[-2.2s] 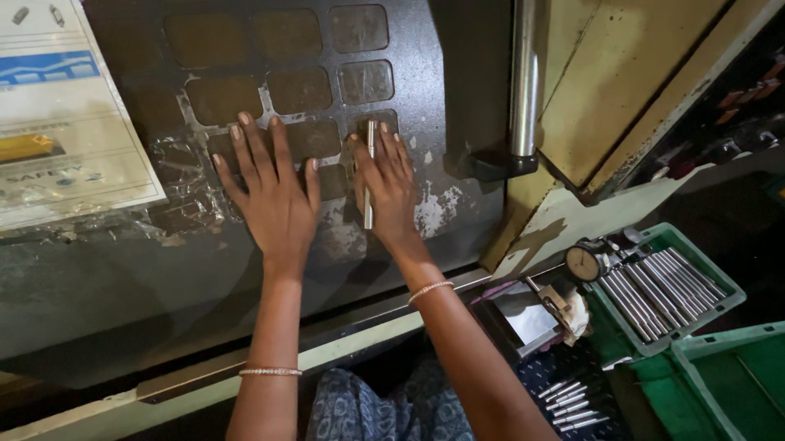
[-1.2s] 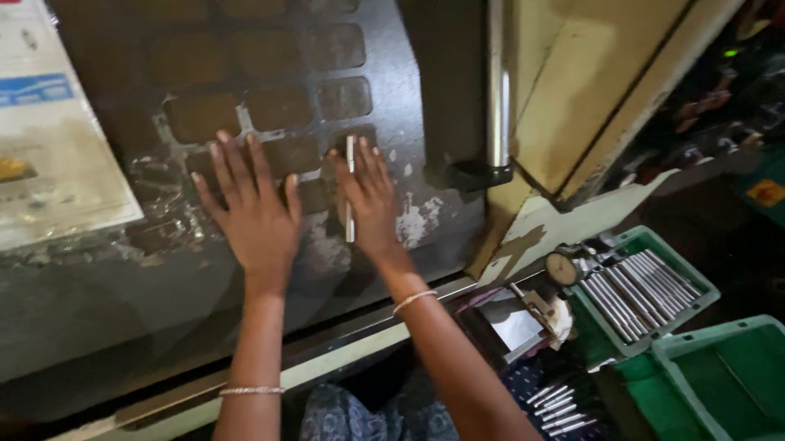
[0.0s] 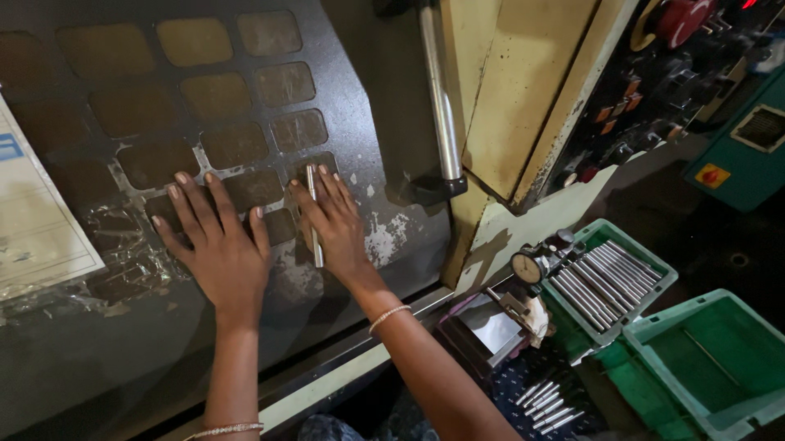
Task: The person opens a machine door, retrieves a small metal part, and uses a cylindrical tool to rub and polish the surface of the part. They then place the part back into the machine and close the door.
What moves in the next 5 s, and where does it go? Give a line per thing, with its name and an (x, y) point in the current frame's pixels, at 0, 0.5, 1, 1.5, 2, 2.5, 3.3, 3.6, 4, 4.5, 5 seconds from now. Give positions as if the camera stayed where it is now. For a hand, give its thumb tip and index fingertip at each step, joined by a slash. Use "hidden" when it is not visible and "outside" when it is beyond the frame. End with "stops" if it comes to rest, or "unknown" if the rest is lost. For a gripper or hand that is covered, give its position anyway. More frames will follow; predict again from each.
sliding machine door with grid window and steel handle: (234, 145) (234, 145) (234, 145) (234, 145) (234, 145) (234, 145) (234, 145) (234, 145) (200, 155) stops
plain steel rod: (314, 216) (315, 215) (316, 215) (357, 199) (351, 209) (450, 299) (500, 340) (495, 338) (481, 341) (483, 345) (485, 349)
left hand: (254, 206)/(209, 176) (254, 206)/(208, 175) (255, 206)/(209, 176) (254, 206)/(210, 175) (253, 206)/(209, 176) (379, 189)/(369, 149) (458, 130)/(448, 129) (452, 134)/(442, 132) (437, 137)/(425, 137) stops
right hand: (304, 213)/(296, 180) (305, 212)/(297, 181) (305, 214)/(298, 182) (345, 184)/(351, 164) (340, 196)/(345, 172) (440, 272)/(429, 260) (503, 326)/(489, 320) (504, 322)/(482, 321) (491, 326)/(466, 322) (497, 328)/(466, 326) (500, 330)/(469, 332)

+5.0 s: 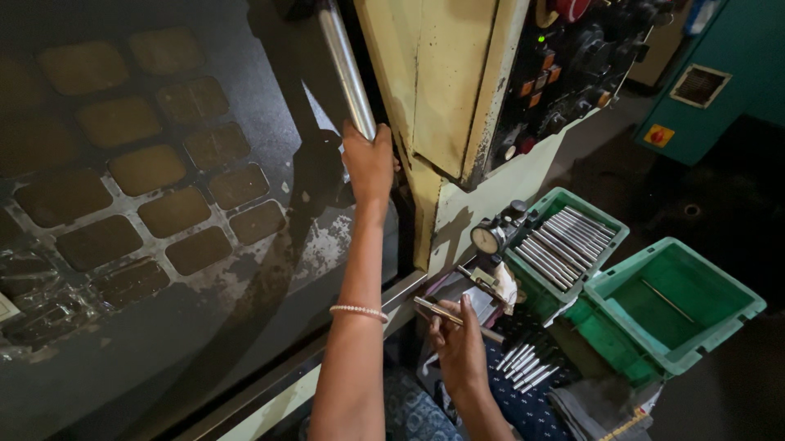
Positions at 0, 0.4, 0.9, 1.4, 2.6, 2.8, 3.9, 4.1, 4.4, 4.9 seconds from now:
sliding machine door with grid window and steel handle: (147, 168) (123, 175) outside outside outside stops
plain steel rod: (457, 320) (453, 308) (401, 302) (290, 285) (160, 244) (150, 248) (164, 217) stops
machined steel rod: hidden hidden hidden hidden (152, 221) (146, 226) (124, 233) stops
left hand: (384, 125)/(373, 125) (368, 128)/(357, 129) (254, 175)/(245, 170) (8, 283)/outside outside outside outside outside outside outside
right hand: (469, 300)/(442, 307) (462, 290)/(437, 296) (406, 280)/(380, 291) (294, 262)/(270, 284) (170, 181)/(157, 201) (148, 194)/(136, 209) (135, 219)/(143, 214) (138, 221)/(146, 216) stops

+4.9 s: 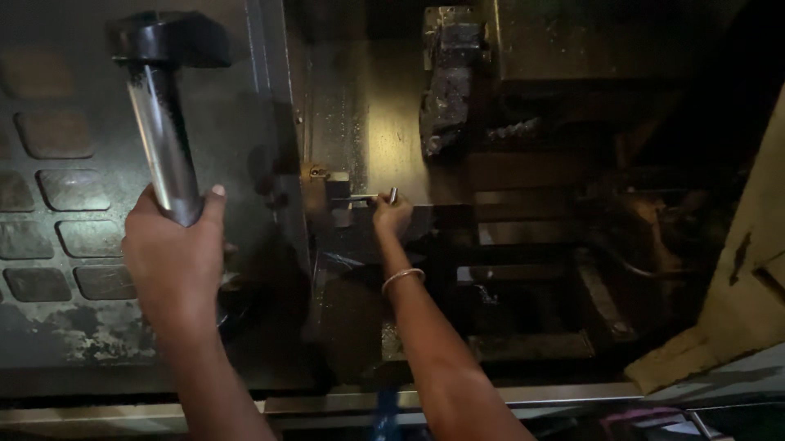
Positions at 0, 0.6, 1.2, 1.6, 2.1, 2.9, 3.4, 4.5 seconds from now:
plain steel rod: (392, 197) (391, 197) (364, 196) stops
machined steel rod: (364, 197) (363, 198) (375, 225) (378, 223) (399, 201) stops
right hand: (378, 191)/(382, 193) (373, 180)/(374, 186) (377, 175)/(369, 188) (372, 178)/(372, 186) (379, 180)/(384, 188) (375, 191)/(381, 192) stops

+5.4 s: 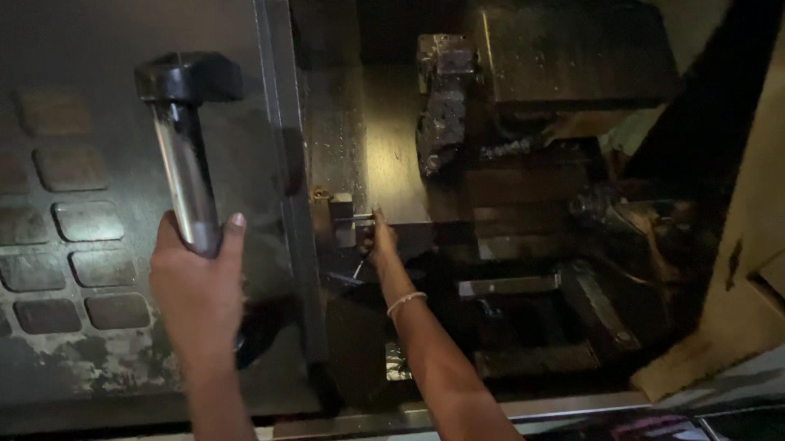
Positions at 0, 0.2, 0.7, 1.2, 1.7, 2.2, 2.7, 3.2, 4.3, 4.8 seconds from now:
sliding machine door with grid window and steel handle: (12, 172) (25, 179) (131, 223) (294, 235) (417, 228) (434, 219) (475, 210) (507, 201) (485, 190) (485, 190)
machined steel rod: (365, 257) (381, 284) (515, 347) (638, 380) outside outside outside outside outside outside
left hand: (241, 222)/(213, 229) (251, 251)/(237, 238) (255, 274)/(248, 267) (456, 264)/(431, 259) (631, 248)/(607, 252) (665, 246)/(643, 238) (737, 246)/(710, 234) outside/(753, 230) outside/(749, 220) outside/(755, 223)
right hand: (375, 202)/(370, 217) (385, 234)/(382, 243) (500, 311)/(499, 310) (606, 356)/(620, 366) outside outside outside outside outside outside

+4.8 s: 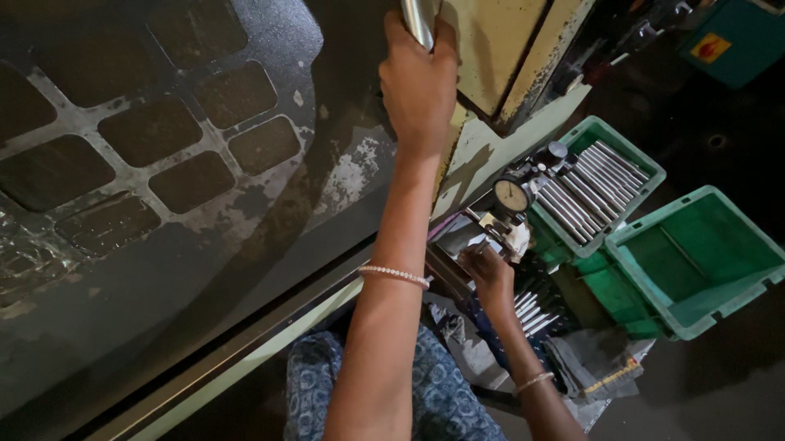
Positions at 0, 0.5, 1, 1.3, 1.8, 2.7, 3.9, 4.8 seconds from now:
machined steel rod: (480, 249) (487, 224) (488, 223) (488, 223) (493, 230) (505, 223) (463, 264) (436, 289)
small flat metal gauge: hidden hidden hidden hidden hidden hidden (439, 284) (425, 309)
left hand: (442, 24)/(411, 14) (440, 25)/(415, 19) (441, 25)/(415, 20) (442, 27)/(407, 17) (437, 23)/(414, 23) (433, 34)/(412, 41) (421, 278)/(435, 271) (418, 286)/(426, 284)
right hand: (466, 263)/(467, 253) (475, 259)/(476, 239) (478, 248)/(481, 228) (477, 247)/(481, 224) (496, 246)/(497, 239) (493, 228)/(500, 226) (471, 265)/(456, 283) (455, 308)/(454, 291)

